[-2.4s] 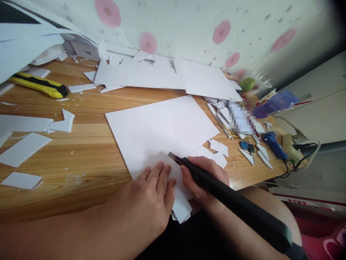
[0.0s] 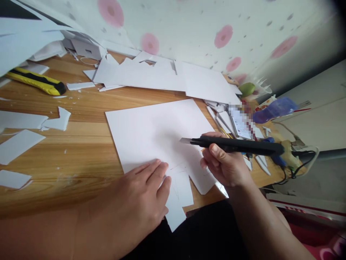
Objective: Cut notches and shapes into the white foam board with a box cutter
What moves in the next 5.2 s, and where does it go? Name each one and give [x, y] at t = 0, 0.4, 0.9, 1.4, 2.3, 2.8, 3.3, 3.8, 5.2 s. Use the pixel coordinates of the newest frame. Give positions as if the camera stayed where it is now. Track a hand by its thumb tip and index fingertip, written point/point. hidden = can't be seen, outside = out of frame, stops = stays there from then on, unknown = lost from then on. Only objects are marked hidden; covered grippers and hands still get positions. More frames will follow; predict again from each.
black box cutter: [232, 145] [215, 130] [206, 130] [208, 132] [205, 131] [207, 130] [209, 129] [211, 129] [280, 167]
left hand: [167, 201]/[171, 181] [165, 197]/[167, 179] [162, 194]/[168, 178] [160, 194]/[168, 178] [160, 195]/[168, 179] [154, 192]/[167, 178] [157, 192]/[165, 173] [154, 191]/[164, 174] [164, 200]/[168, 171]
right hand: [210, 147]/[207, 138] [185, 135]/[192, 140] [179, 137]/[187, 141] [175, 142]/[185, 143] [175, 140]/[185, 143] [175, 140]/[187, 143] [180, 137]/[190, 141] [184, 135]/[192, 140] [244, 149]/[251, 145]

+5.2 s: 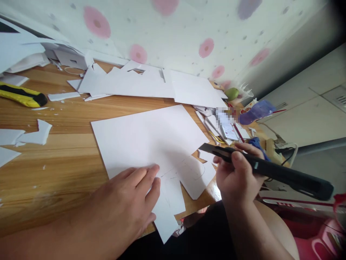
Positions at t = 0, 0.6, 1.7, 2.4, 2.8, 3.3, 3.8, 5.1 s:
black box cutter: [261, 167] [216, 180] [212, 192] [219, 166] [200, 132] [195, 131] stops
left hand: [156, 210]/[159, 180] [157, 217]/[160, 181] [153, 217]/[162, 182] [155, 216]/[162, 181] [155, 215]/[162, 180] [153, 216]/[162, 180] stops
right hand: [229, 152]/[235, 148] [177, 163]/[180, 159] [175, 169]/[178, 167] [184, 158]/[190, 152] [178, 141]/[180, 134] [172, 139]/[179, 142] [168, 144]/[175, 144] [168, 145]/[175, 145]

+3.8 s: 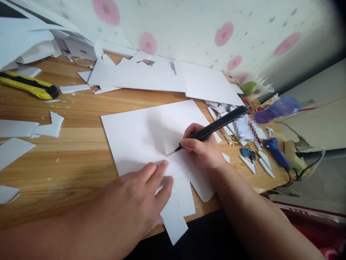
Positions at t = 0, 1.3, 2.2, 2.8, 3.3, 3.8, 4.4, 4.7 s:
black box cutter: [209, 130] [207, 130] [210, 129] [221, 152] [210, 155] [206, 156] [202, 166] [202, 170]
left hand: [161, 213]/[170, 180] [159, 213]/[169, 179] [160, 212]/[169, 180] [165, 210]/[169, 177] [166, 201]/[168, 181] [164, 198]/[166, 182] [165, 200]/[166, 182] [167, 201]/[167, 181]
right hand: [178, 141]/[185, 142] [178, 143]/[186, 143] [184, 139]/[190, 140] [178, 144]/[187, 141] [173, 146]/[176, 138] [169, 147]/[174, 140] [171, 149]/[172, 145] [170, 153]/[172, 149]

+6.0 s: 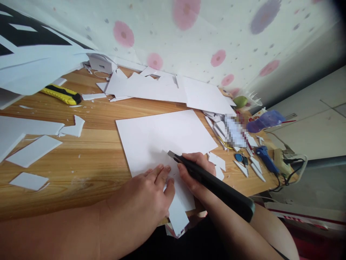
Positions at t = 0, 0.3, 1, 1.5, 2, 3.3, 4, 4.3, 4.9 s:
black box cutter: [209, 181] [211, 184] [223, 164] [243, 182] [234, 162] [190, 196] [195, 211] [198, 218] [212, 201]
notched white foam board: [168, 152] [167, 151] [166, 151] [166, 153] [156, 154] [151, 154] stops
left hand: [166, 195]/[171, 181] [166, 197]/[171, 181] [167, 199]/[170, 187] [168, 216]/[174, 199] [174, 234]/[182, 217] [158, 222]/[168, 201] [163, 219]/[172, 200] [162, 223]/[169, 201] [163, 221]/[166, 200]
right hand: [179, 165]/[181, 160] [181, 166]/[183, 163] [195, 151]/[198, 145] [207, 163]/[212, 156] [203, 152]/[205, 145] [163, 174]/[162, 164] [166, 187]/[165, 175] [167, 191]/[167, 180] [174, 182]/[176, 172]

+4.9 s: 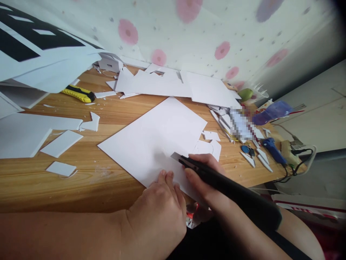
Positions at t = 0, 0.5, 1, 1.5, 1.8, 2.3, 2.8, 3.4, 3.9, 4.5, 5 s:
black box cutter: [222, 184] [205, 173] [202, 181] [203, 190] [206, 195] [211, 202] [225, 170] [207, 169] [204, 171] [202, 179] [215, 195]
left hand: [175, 205]/[178, 187] [180, 208]/[181, 189] [178, 206]/[177, 189] [173, 205]/[182, 185] [175, 203]/[183, 187] [176, 204]/[182, 187] [177, 208]/[178, 189] [184, 210]/[182, 190] [184, 214]/[181, 191] [180, 214]/[182, 192] [180, 200]/[182, 184]
right hand: [184, 170]/[186, 160] [174, 158]/[175, 149] [173, 163]/[174, 154] [176, 169]/[175, 161] [177, 175]/[176, 163] [179, 180]/[177, 170] [185, 160]/[188, 152] [175, 154]/[176, 148] [173, 156]/[174, 149] [173, 160]/[173, 155] [180, 175]/[179, 168]

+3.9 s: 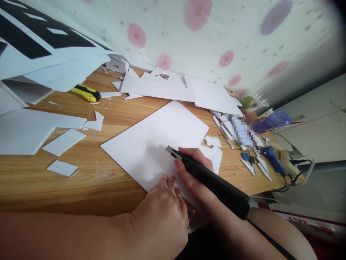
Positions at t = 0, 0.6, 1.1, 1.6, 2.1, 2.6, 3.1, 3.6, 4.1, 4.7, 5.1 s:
black box cutter: [207, 178] [204, 186] [218, 203] [220, 200] [222, 174] [223, 184] [234, 190] [249, 201] [264, 214] [296, 220] outside
notched white foam board: [164, 148] [164, 148] [164, 148] [164, 147] [164, 147] [165, 147] [165, 147] [166, 146] [168, 146] [169, 148] [183, 159]
left hand: [183, 220]/[181, 196] [179, 221]/[182, 197] [180, 206]/[183, 189] [174, 209]/[181, 191] [171, 208]/[176, 191] [164, 208]/[175, 192] [165, 206]/[174, 191] [166, 204]/[174, 191] [161, 202]/[175, 189] [160, 205]/[171, 191] [165, 254]/[157, 250]
right hand: [176, 160]/[177, 153] [176, 165]/[176, 159] [182, 180]/[182, 173] [184, 179]/[185, 173] [189, 173]/[188, 162] [188, 177]/[184, 169] [196, 183]/[191, 175] [209, 193]/[203, 185] [220, 202]/[213, 195] [243, 200]/[240, 180] [196, 228]/[199, 206]

